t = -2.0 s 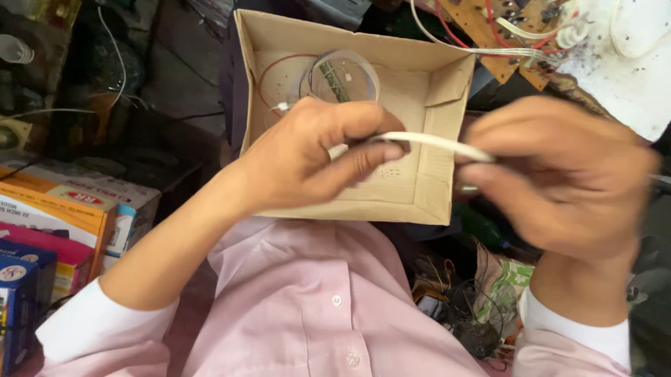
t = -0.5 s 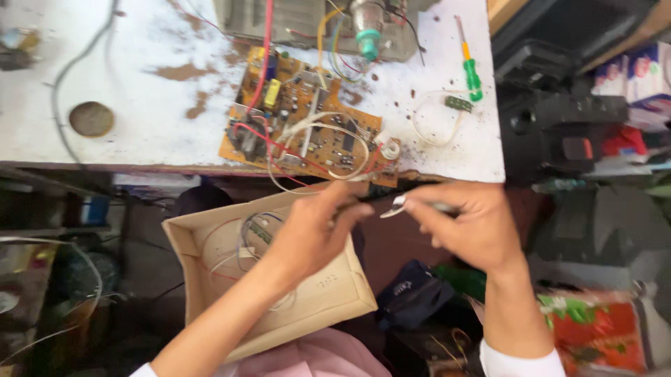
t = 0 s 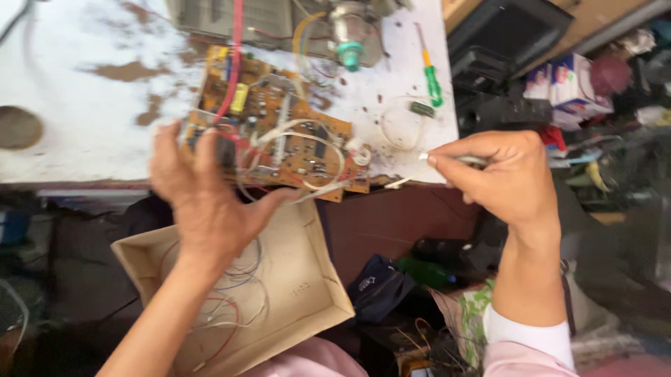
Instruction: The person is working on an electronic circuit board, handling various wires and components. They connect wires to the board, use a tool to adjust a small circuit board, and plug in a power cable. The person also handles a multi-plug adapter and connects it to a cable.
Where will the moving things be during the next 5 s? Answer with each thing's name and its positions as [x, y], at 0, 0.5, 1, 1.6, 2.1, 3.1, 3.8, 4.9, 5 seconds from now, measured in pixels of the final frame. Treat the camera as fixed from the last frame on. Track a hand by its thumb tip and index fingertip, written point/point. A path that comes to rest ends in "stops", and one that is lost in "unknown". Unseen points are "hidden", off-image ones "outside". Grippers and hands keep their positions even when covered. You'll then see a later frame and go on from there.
white flat cable with connectors: [401, 182] [367, 135] [364, 126] [355, 139] hidden hidden hidden [364, 97] [364, 97]
thin white connector cable: hidden hidden hidden hidden hidden hidden [255, 287] [336, 252] [329, 251]
left hand: [287, 197]/[204, 133] [281, 172]/[213, 115] [274, 181]/[198, 125] [273, 183]/[197, 122] [162, 214]/[143, 201] [87, 321]/[106, 297] [182, 326]/[169, 282] [230, 300]/[237, 306] [221, 304]/[226, 324]
right hand: [439, 158]/[437, 149] [318, 89]/[321, 85] [320, 86]/[326, 90] [317, 89]/[327, 84] unknown

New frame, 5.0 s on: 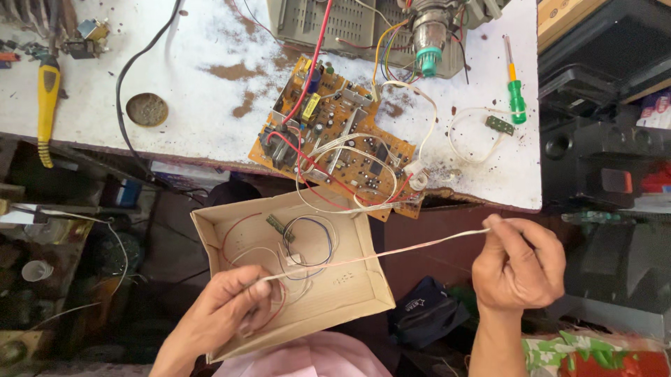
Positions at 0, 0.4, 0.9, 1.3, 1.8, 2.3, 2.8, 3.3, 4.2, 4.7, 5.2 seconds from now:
large orange circuit board: [330, 141] [330, 141] [330, 141] [330, 141] [330, 141] [330, 141] [330, 141] [330, 141] [327, 153] [324, 153] [328, 161]
thin white connector cable: [377, 256] [443, 301] [425, 283] [402, 310] [346, 316] [311, 271] [339, 260] [366, 250] [382, 261] [390, 267] [373, 276]
small white plastic connector: [489, 228] [486, 197] [438, 202] [392, 232] [347, 232] [323, 231] [327, 246] [380, 222] [350, 249] [390, 233] [380, 257]
left hand: [274, 286]/[275, 305] [306, 364]/[323, 297] [316, 261]/[326, 240] [377, 253]/[379, 224] [336, 244]/[337, 221] [323, 235]/[323, 230] [325, 251]/[325, 246] [318, 199]/[253, 136] [315, 199]/[282, 140] [323, 194]/[260, 132] [377, 264]/[377, 249]
right hand: [494, 216]/[498, 216] [492, 207]/[499, 196] [445, 209]/[446, 197] [401, 228]/[406, 222] [359, 232]/[362, 226] [350, 234]/[334, 226] [337, 251]/[336, 241] [387, 224]/[390, 220] [355, 253]/[360, 249] [397, 237]/[397, 233] [386, 257]/[390, 255]

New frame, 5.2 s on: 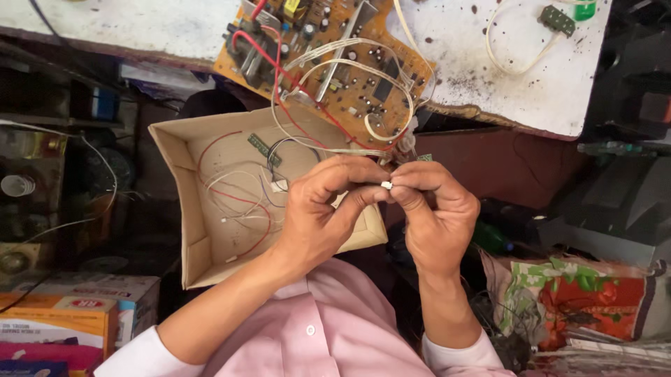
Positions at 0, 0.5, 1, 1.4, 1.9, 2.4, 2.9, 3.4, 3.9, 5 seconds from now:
open cardboard box: [267, 194] [267, 194] [267, 194] [267, 194] [267, 194] [294, 208] [295, 202] stops
large orange circuit board: [327, 58] [327, 58] [327, 58] [327, 58] [327, 58] [327, 58] [329, 37] [350, 36] stops
thin white connector cable: [375, 205] [352, 215] [302, 187] [293, 219] hidden hidden hidden hidden hidden hidden
small white plastic connector: [386, 185] [383, 193] [341, 188] [290, 202] [346, 205] [378, 236] outside outside outside outside
left hand: [382, 193]/[384, 176] [319, 193]/[323, 194] [257, 176]/[259, 175] [286, 204]/[288, 207] [251, 208]/[233, 188] [223, 206]/[190, 173] [267, 101]/outside [316, 119]/[297, 43] stops
right hand: [393, 185]/[398, 183] [380, 192]/[385, 194] [347, 197]/[343, 187] [301, 217]/[295, 200] [348, 209]/[351, 202] [389, 230]/[388, 222] outside outside outside outside

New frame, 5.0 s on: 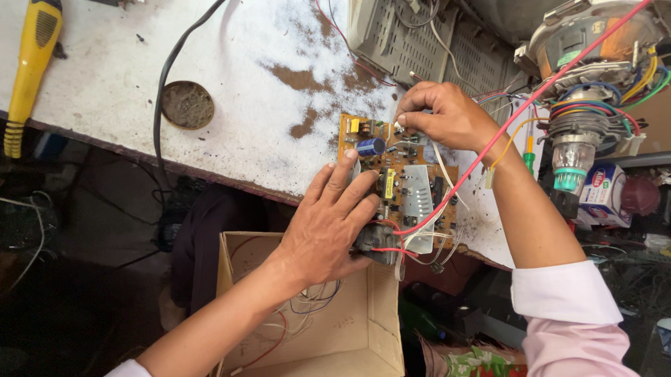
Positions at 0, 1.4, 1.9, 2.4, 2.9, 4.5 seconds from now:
large orange circuit board: [396, 186] [395, 188] [397, 190] [403, 193] [406, 197] [426, 273]
left hand: [370, 259]/[374, 198] [368, 262]/[374, 198] [369, 260]/[373, 202] [369, 260]/[373, 202] [369, 261]/[372, 202] [291, 283]/[291, 281]
right hand: [403, 121]/[402, 119] [403, 128]/[401, 120] [396, 128]/[400, 121] [399, 125]/[393, 121] [393, 124]/[392, 120] [379, 334]/[377, 323]

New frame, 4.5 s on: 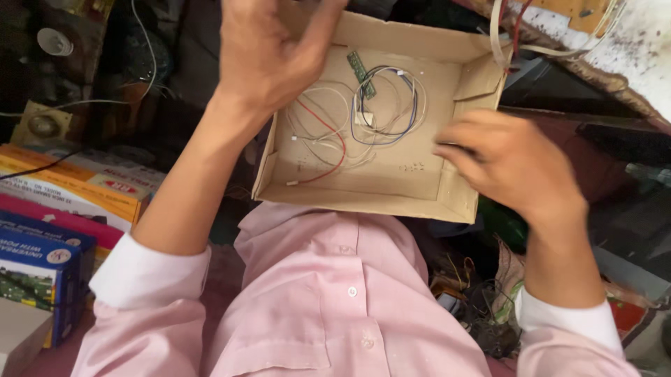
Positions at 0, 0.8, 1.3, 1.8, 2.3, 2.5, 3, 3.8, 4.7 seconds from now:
open cardboard box: [380, 117] [380, 117] [380, 117] [380, 117] [380, 117] [371, 119] [373, 115] [368, 120] [272, 169]
coiled blue and white wire bundle: [387, 105] [387, 105] [387, 105] [385, 105] [394, 104] [401, 100] [414, 99] [419, 91] [346, 129]
left hand: [330, 19]/[329, 10] [275, 78]/[298, 69] [299, 83]/[325, 73] [297, 83]/[320, 71] [276, 82]/[297, 61] [282, 95]/[264, 52] [285, 105]/[269, 68] [293, 109]/[274, 70] [167, 192]/[160, 125]
right hand: [444, 148]/[443, 133] [452, 101]/[453, 93] [427, 93]/[430, 91] [416, 83]/[428, 87] [433, 92]/[450, 92] [446, 91]/[460, 90] [461, 114]/[468, 105] [452, 126]/[458, 104] [433, 273]/[438, 165]

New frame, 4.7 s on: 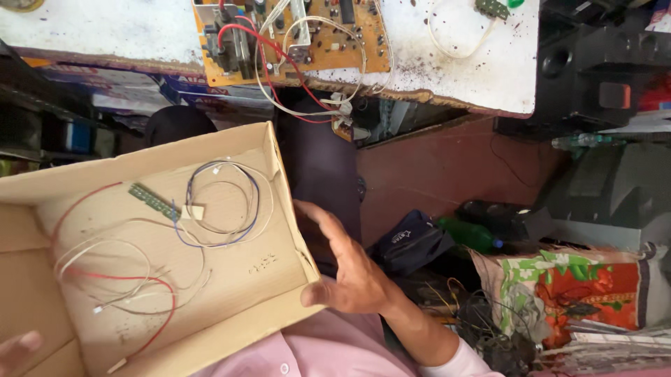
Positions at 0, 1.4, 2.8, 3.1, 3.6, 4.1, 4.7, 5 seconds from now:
open cardboard box: [157, 262] [590, 178] [547, 19] stops
white flat cable with connectors: hidden outside outside outside outside outside [387, 8] [381, 7]
coiled blue and white wire bundle: [225, 202] [609, 187] [557, 43] stops
small green button board with white cable: [491, 8] [491, 8] [416, 91] [376, 142] [217, 135] [400, 199] hidden hidden
left hand: [63, 323]/[52, 260] [457, 68]/[469, 51] [367, 115]/[364, 112] [347, 173]/[352, 170] [244, 192]/[248, 186] [336, 170]/[335, 158] [436, 144]/[458, 110] [458, 145]/[466, 116]
right hand: [304, 302]/[304, 202] [636, 277]/[636, 255] [596, 120]/[616, 112] [385, 212]/[398, 167] [409, 155]/[405, 139] [574, 141]/[563, 103] [564, 132]/[535, 112] [483, 85]/[453, 86]

